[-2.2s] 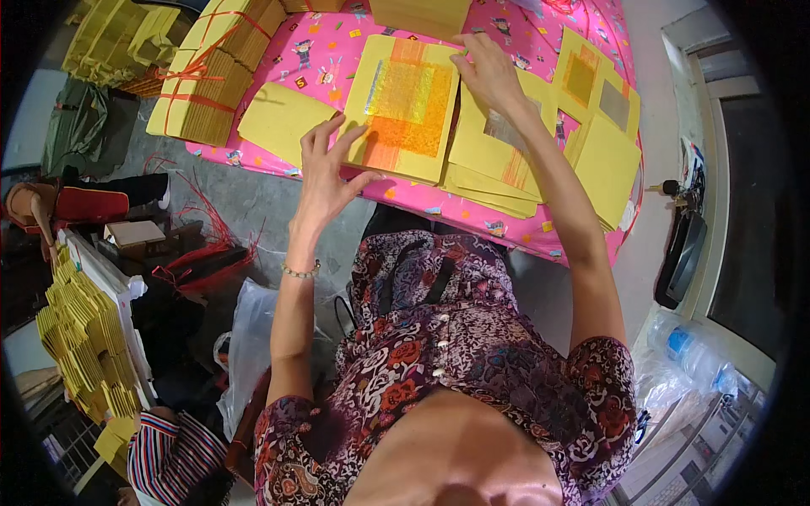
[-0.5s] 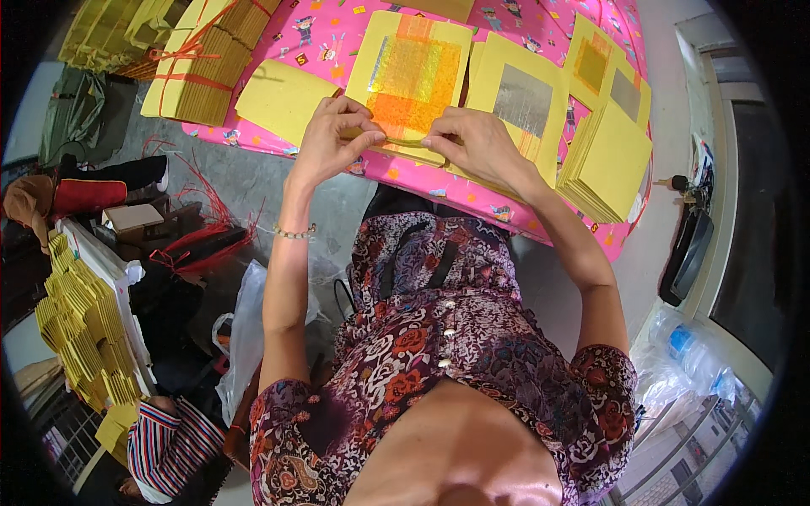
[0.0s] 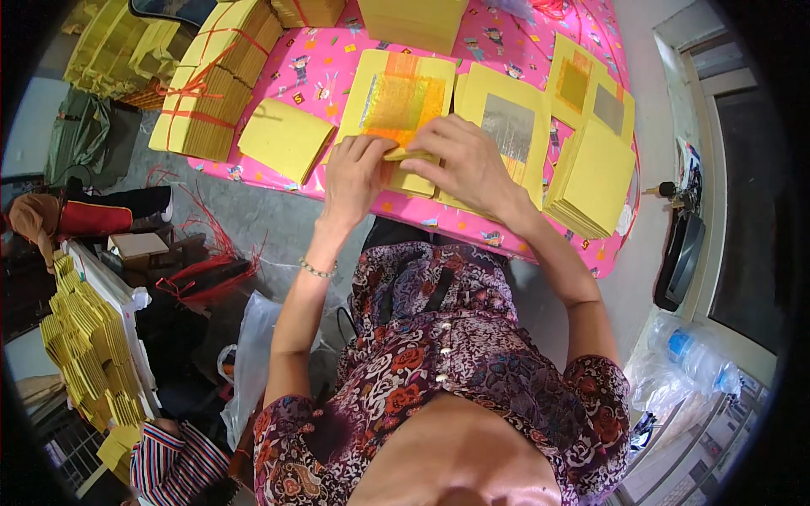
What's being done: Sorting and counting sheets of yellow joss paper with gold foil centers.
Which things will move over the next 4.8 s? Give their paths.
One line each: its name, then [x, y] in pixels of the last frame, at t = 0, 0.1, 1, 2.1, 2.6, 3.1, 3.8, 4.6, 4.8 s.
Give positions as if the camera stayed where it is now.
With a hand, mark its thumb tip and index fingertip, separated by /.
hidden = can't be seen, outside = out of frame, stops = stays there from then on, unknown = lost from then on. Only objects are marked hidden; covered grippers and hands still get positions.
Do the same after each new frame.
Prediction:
batch of yellow gold-foil joss paper: [401, 101] [398, 103] [370, 116] [424, 115] [431, 118] [434, 126] [444, 118] [432, 114] [433, 115]
left hand: [380, 161]/[389, 146] [366, 151]/[377, 134] [314, 135]/[309, 118] [402, 103]/[389, 93] [403, 100]/[400, 102] [413, 113]/[408, 99] [422, 113]/[411, 81] [415, 96]/[418, 96] [416, 97]/[418, 97]
right hand: [415, 159]/[424, 146] [429, 131]/[431, 110] [456, 76]/[438, 64] [450, 106]/[446, 89] [456, 109]/[444, 105] [453, 121]/[449, 100] [463, 122]/[454, 108] [447, 95]/[439, 92] [448, 95]/[442, 93]

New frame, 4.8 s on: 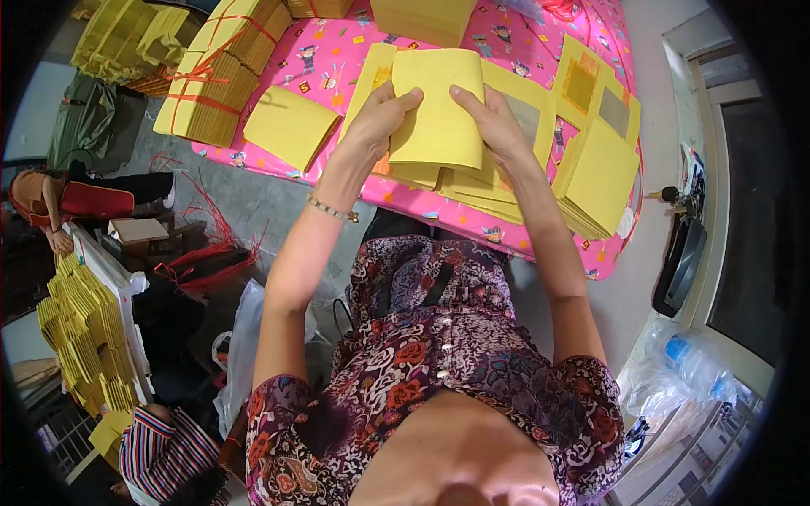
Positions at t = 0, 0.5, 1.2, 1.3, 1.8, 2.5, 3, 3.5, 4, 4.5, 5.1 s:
batch of yellow gold-foil joss paper: [437, 108] [437, 108] [415, 106] [415, 107] [420, 109] [420, 131] [412, 129] [407, 130] [391, 121] [401, 148] [317, 132]
left hand: [421, 89]/[423, 90] [423, 90]/[423, 88] [399, 116]/[395, 90] [399, 116]/[394, 89] [399, 116]/[393, 88] [401, 118]/[395, 88] [391, 115]/[391, 95] [385, 117]/[384, 98] [368, 114]/[363, 97] [379, 138]/[374, 112] [298, 136]/[295, 124]
right hand: [453, 88]/[446, 86] [453, 90]/[449, 85] [433, 126]/[439, 73] [434, 125]/[438, 74] [453, 110]/[454, 89] [466, 88]/[456, 88] [441, 129]/[439, 142] [435, 150]/[436, 161] [437, 161]/[438, 170] [435, 117]/[436, 130] [365, 132]/[376, 132]

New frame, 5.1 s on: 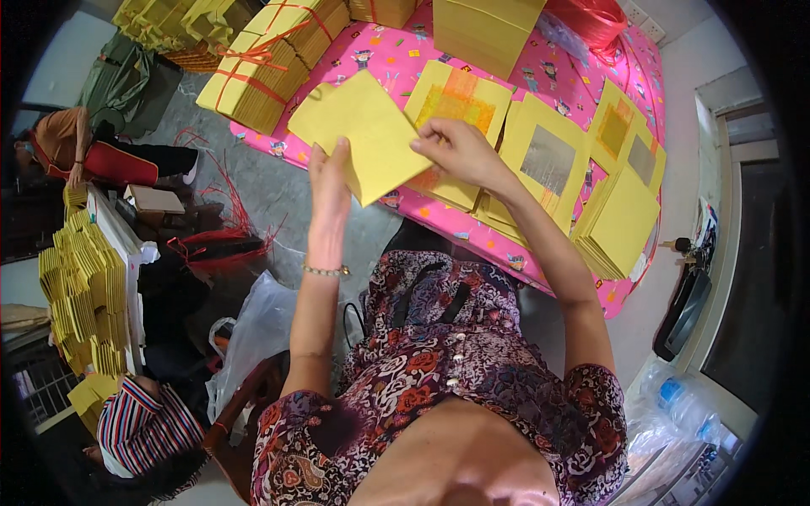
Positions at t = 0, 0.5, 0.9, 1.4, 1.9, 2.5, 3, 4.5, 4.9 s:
batch of yellow gold-foil joss paper: [367, 137] [329, 120] [334, 123] stops
left hand: [345, 138]/[343, 125] [313, 119]/[309, 117] [320, 124]/[310, 120] [322, 125]/[310, 121] [325, 128]/[290, 118] [330, 123]/[314, 111] [405, 185]/[411, 166] [408, 181]/[408, 168] [416, 159]/[424, 146]
right hand: [414, 145]/[423, 148] [363, 108]/[372, 100] [370, 117]/[376, 105] [371, 116]/[377, 106] [371, 114]/[373, 102] [454, 194]/[461, 176] [453, 196]/[464, 186] [456, 186]/[465, 183] [464, 177]/[471, 165]

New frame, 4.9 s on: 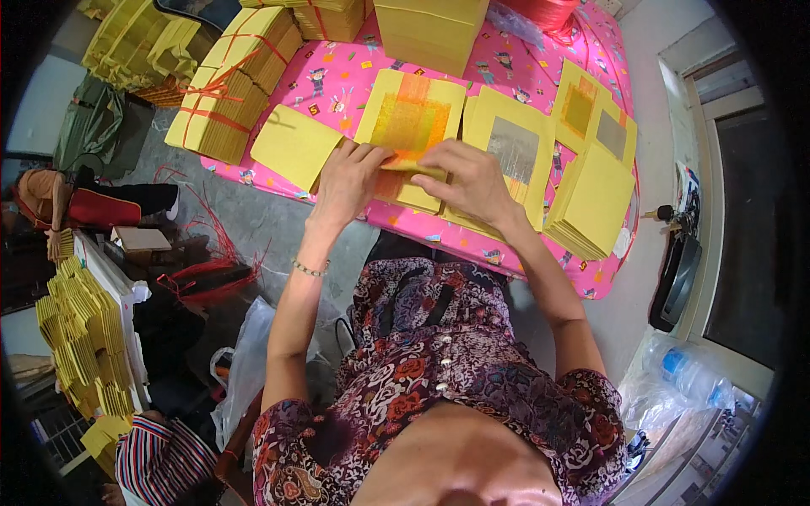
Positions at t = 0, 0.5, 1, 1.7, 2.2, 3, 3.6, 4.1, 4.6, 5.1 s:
batch of yellow gold-foil joss paper: [410, 121] [398, 135] [416, 129] [423, 130] [423, 130] [417, 135] [418, 129] [426, 121] [433, 126] [439, 133]
left hand: [378, 170]/[384, 156] [364, 154]/[369, 139] [394, 145]/[379, 111] [400, 117]/[401, 105] [403, 124]/[401, 106] [404, 144]/[395, 109] [409, 139]/[396, 105] [412, 129]/[399, 97] [419, 122]/[417, 101] [430, 126]/[417, 100]
right hand: [426, 181]/[432, 167] [417, 166]/[441, 90] [413, 162]/[419, 119] [438, 127]/[427, 122] [439, 127]/[429, 118] [428, 150]/[434, 112] [434, 118]/[439, 106] [440, 100]/[449, 82] [442, 108]/[437, 102] [451, 119]/[448, 104]

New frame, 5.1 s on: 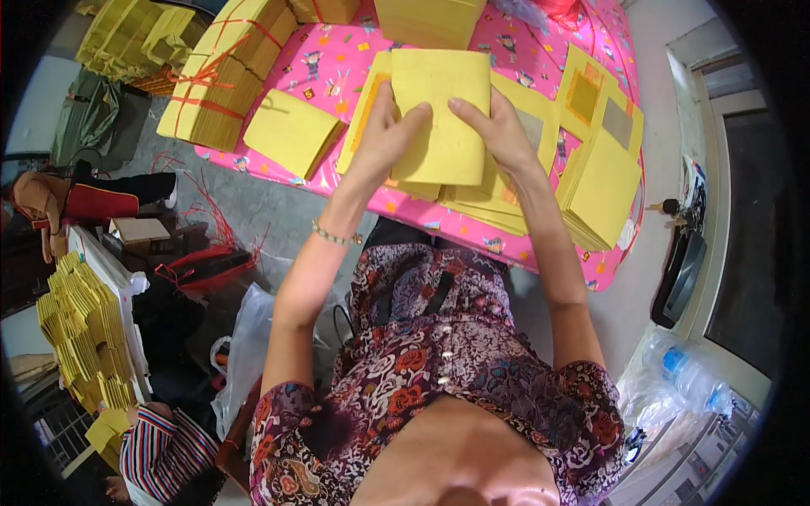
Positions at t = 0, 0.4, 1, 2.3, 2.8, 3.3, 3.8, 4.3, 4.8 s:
batch of yellow gold-foil joss paper: [439, 116] [449, 118] [443, 127] [415, 137] [412, 126] [394, 115] [408, 150] [390, 162] [284, 127]
left hand: [429, 109]/[416, 82] [430, 117]/[420, 87] [422, 124]/[414, 94] [397, 119]/[397, 99] [389, 112]/[389, 95] [373, 106]/[366, 90] [387, 139]/[378, 109] [365, 149]/[360, 126] [265, 131]/[259, 123]
right hand: [452, 102]/[449, 86] [462, 121]/[471, 80] [461, 128]/[466, 89] [443, 129]/[444, 150] [435, 143]/[437, 155] [434, 149]/[436, 159] [444, 115]/[440, 130] [437, 109]/[428, 121] [426, 136]/[425, 128]

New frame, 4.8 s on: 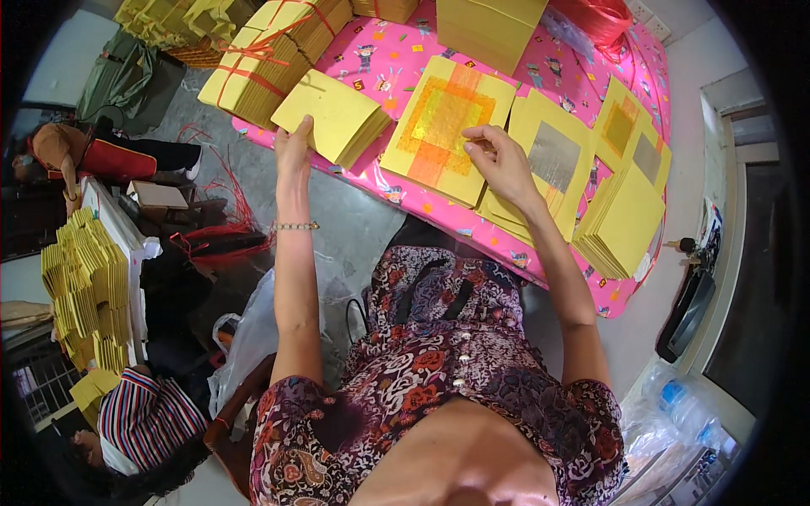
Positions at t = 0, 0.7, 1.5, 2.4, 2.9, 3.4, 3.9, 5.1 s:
batch of yellow gold-foil joss paper: [447, 126] [447, 126] [447, 126] [453, 123] [452, 121] [452, 121] [457, 111] [470, 135]
left hand: [309, 116]/[303, 107] [318, 117]/[309, 112] [326, 118]/[299, 114] [411, 180]/[416, 167] [412, 176]/[411, 168] [413, 176]/[410, 168] [421, 156]/[433, 140] [460, 123]/[456, 97]
right hand: [470, 145]/[469, 138] [469, 151]/[468, 143] [469, 152]/[469, 143] [463, 187]/[470, 184] [464, 179]/[473, 184] [463, 180]/[472, 184] [464, 163]/[477, 145] [479, 157]/[481, 121]

